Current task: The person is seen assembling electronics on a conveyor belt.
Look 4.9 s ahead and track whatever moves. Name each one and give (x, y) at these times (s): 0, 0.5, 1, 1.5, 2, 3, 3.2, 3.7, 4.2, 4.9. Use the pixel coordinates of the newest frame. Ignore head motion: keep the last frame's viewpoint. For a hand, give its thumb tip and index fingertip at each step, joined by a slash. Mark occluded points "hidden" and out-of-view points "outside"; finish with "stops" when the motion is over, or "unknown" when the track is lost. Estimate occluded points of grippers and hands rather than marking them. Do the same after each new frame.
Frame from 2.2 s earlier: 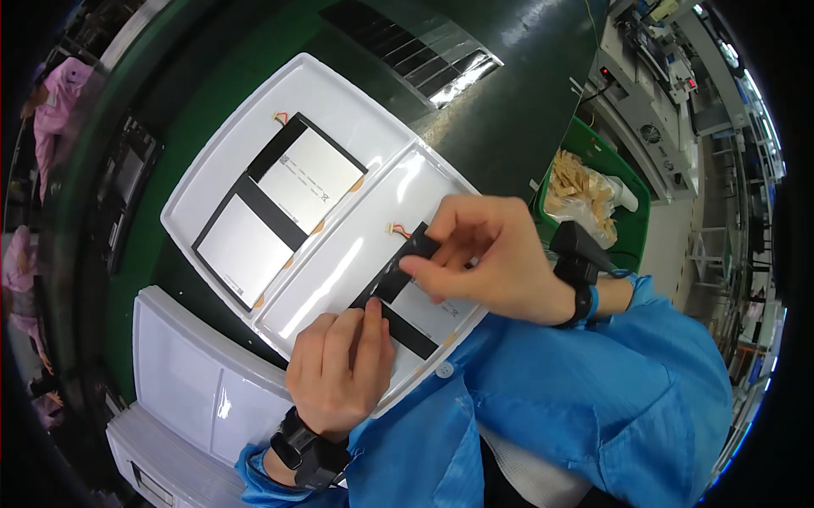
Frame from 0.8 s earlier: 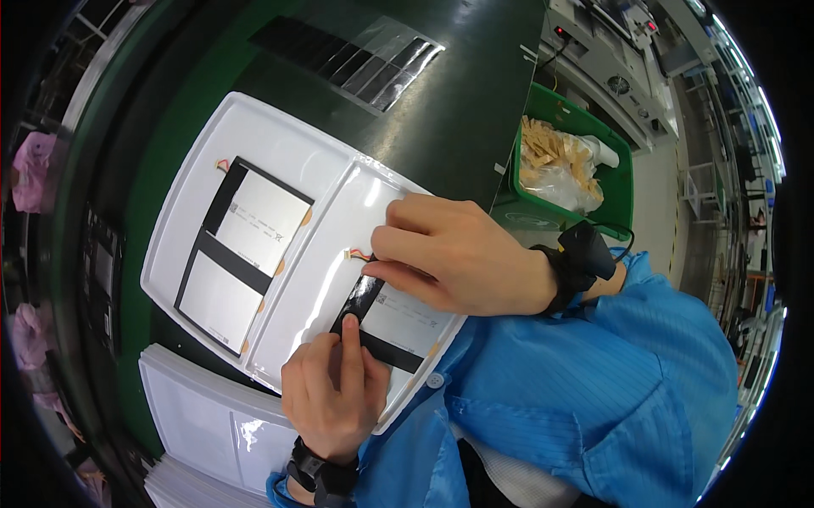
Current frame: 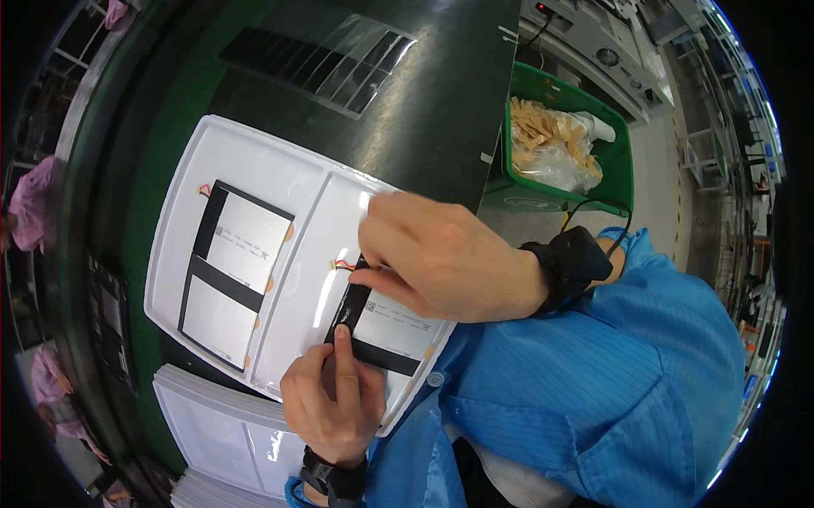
white tray with two batteries: (299, 269) (299, 269) (281, 266) (231, 426) outside stops
empty white plastic tray: (237, 434) (237, 434) (237, 434) (237, 434) (237, 434) (237, 434) (255, 440) outside (493, 459) hidden
black tape strip: (354, 302) (358, 298) (362, 298) (321, 470) outside outside outside outside outside hidden
left hand: (345, 364)/(338, 331) (335, 378)/(310, 342) (311, 383)/(258, 365) (230, 487)/(239, 453) outside (267, 471)/(251, 463) (258, 471)/(250, 463) outside (508, 466)/(503, 468) (317, 485)/(293, 482)
right hand: (375, 271)/(378, 251) (422, 267)/(374, 218) (424, 198)/(353, 150) (409, 418)/(247, 389) (288, 365)/(217, 357) (278, 49)/(260, 46) (288, 50)/(268, 48) (290, 66)/(269, 65) (284, 61)/(268, 61) (278, 109)/(266, 113)

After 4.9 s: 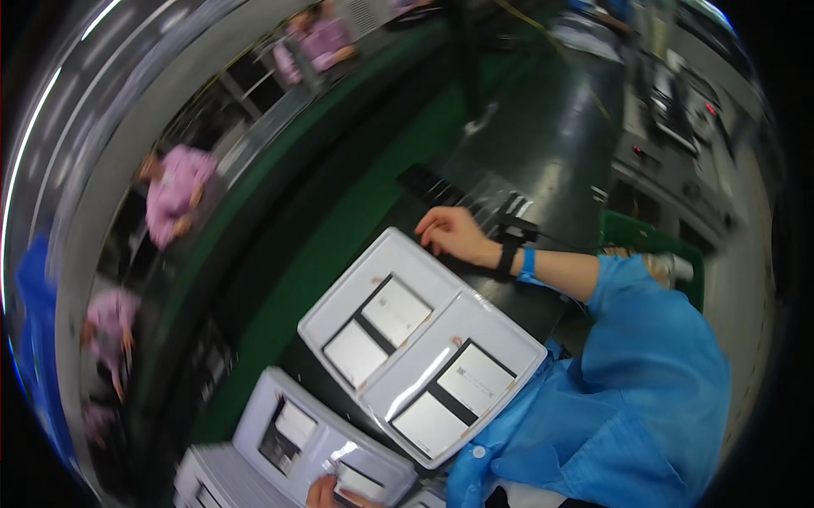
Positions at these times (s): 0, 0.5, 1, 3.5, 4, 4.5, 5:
clear sheet of black tape strips: (468, 201) (468, 201) (468, 201) (468, 201) (468, 201) (450, 222) (463, 211)
left hand: (344, 492)/(327, 481) (348, 429)/(326, 408) (319, 445)/(305, 429) (419, 272)/(420, 248) (413, 228)/(409, 218) (404, 191)/(399, 185) (437, 170)/(428, 151)

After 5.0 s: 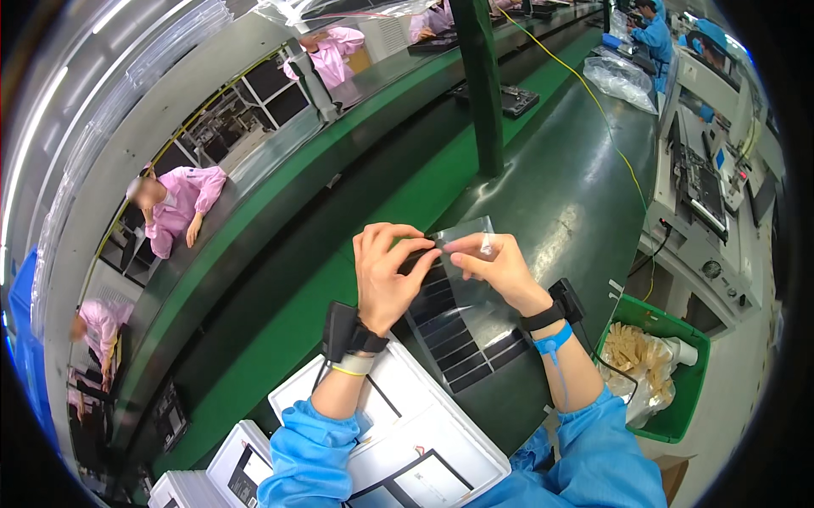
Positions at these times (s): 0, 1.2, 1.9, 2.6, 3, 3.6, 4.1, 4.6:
clear sheet of black tape strips: (460, 302) (462, 312) (468, 322) (458, 303) stops
black tape strip: hidden hidden (366, 409) (324, 389) stops
left hand: (435, 257)/(427, 236) (440, 256)/(443, 251) (384, 416)/(356, 317) (344, 418)/(337, 404) (343, 423)/(335, 407) (342, 423)/(337, 408) (344, 424)/(340, 405) (345, 428)/(344, 407)
right hand: (455, 257)/(449, 251) (472, 256)/(450, 256) (420, 325)/(422, 313) (348, 386)/(356, 380) (350, 388)/(358, 385) (349, 388)/(359, 384) (348, 388)/(358, 385) (370, 383)/(366, 358)

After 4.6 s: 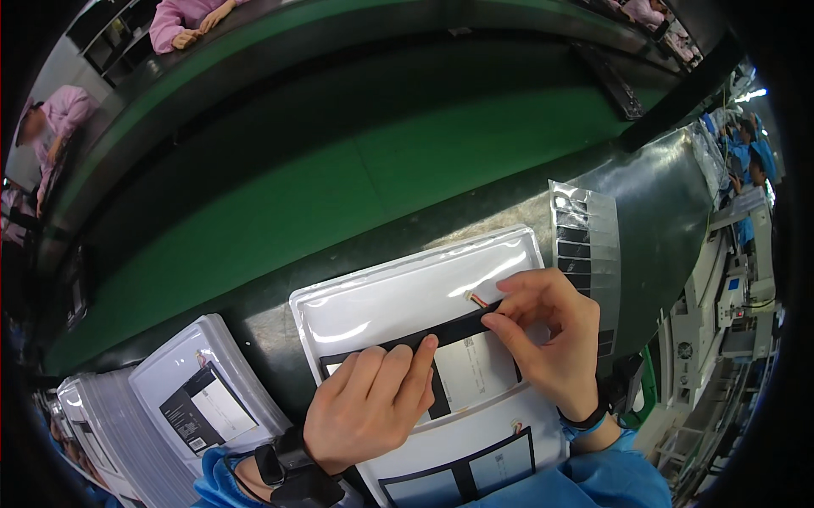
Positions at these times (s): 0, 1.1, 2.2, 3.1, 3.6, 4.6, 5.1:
clear sheet of black tape strips: (585, 254) (585, 254) (570, 305) (603, 330) (602, 258) (583, 302) (583, 302)
black tape strip: hidden hidden hidden hidden (627, 372) (500, 443) (497, 447)
left hand: (408, 376)/(430, 347) (403, 376)/(430, 345) (565, 406)/(588, 378) (608, 367)/(609, 350) (631, 381)/(647, 293) (457, 478)/(447, 464) (457, 479)/(445, 464)
right hand: (489, 321)/(506, 285) (494, 315)/(518, 266) (605, 354)/(608, 352) (616, 371)/(619, 362) (625, 326)/(620, 327) (506, 447)/(517, 440) (512, 447)/(523, 441)

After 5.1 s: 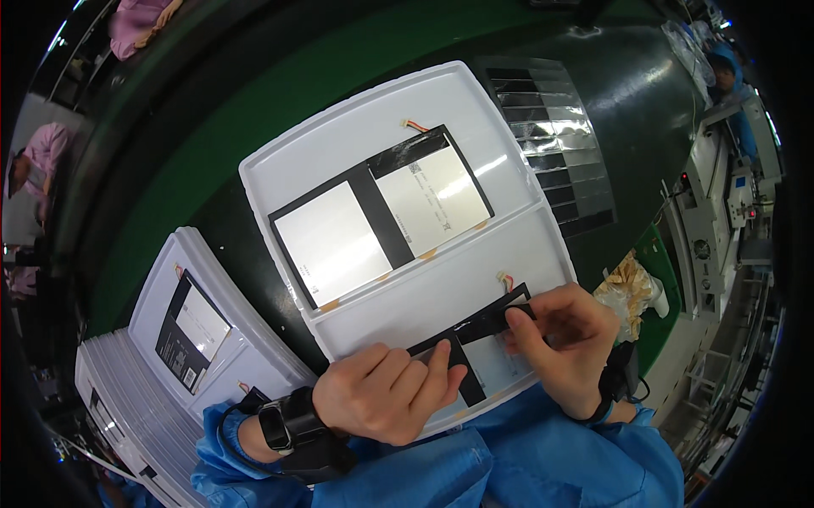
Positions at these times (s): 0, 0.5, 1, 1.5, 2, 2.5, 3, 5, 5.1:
white tray with two batteries: (413, 264) (413, 264) (413, 264) (413, 264) (413, 264) (413, 264) (413, 264) (114, 463) (115, 474)
left hand: (451, 369)/(433, 349) (453, 367)/(451, 335) (450, 369)/(458, 339) (458, 376)/(444, 344) unknown
right hand: (512, 320)/(523, 312) (509, 324)/(519, 313) (508, 321)/(520, 313) (522, 317)/(536, 312) (512, 321)/(526, 314) (511, 319)/(526, 314) (517, 313)/(538, 286) (558, 299)/(534, 250) (589, 250)/(571, 210)

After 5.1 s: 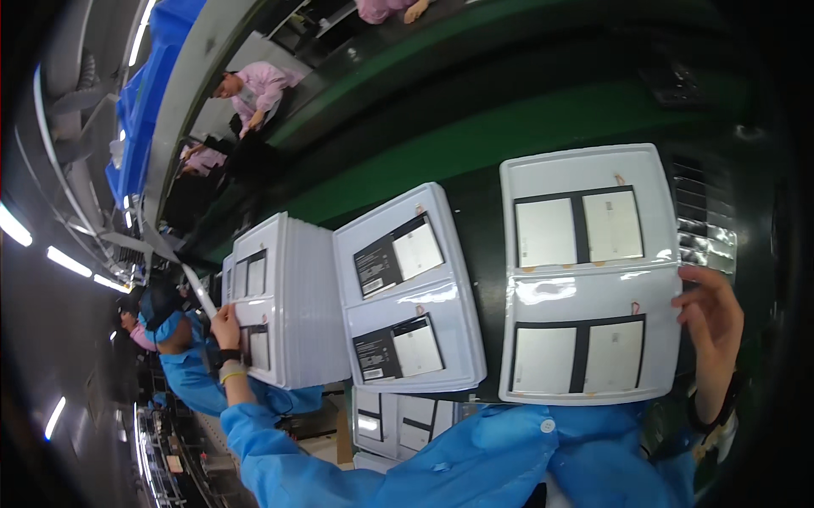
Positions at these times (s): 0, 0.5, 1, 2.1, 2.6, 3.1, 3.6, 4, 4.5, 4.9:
white tray with two batteries: (256, 301) (246, 288) (257, 275) stops
clear sheet of black tape strips: (703, 218) (703, 218) (682, 236) (722, 225) (716, 229) (698, 223) (710, 204) stops
black tape strip: hidden hidden hidden hidden hidden (678, 184) (641, 203) (598, 209) (595, 205) (596, 201)
left hand: (231, 303)/(231, 305) (225, 298)/(223, 294) (227, 307)/(220, 302) (711, 171)/(709, 152) (705, 162)/(701, 159) (676, 187)/(670, 121) (584, 247)/(591, 203) (566, 235)/(568, 218) (564, 237)/(570, 217) (564, 236)/(576, 209)
right hand: (692, 305)/(691, 273) (726, 234)/(744, 231) (689, 182)/(707, 173) (739, 155)/(717, 165) (740, 157)/(715, 171) (723, 174)/(730, 173) (638, 206)/(639, 205) (598, 203)/(607, 204) (595, 201)/(602, 201) (623, 191)/(633, 182)

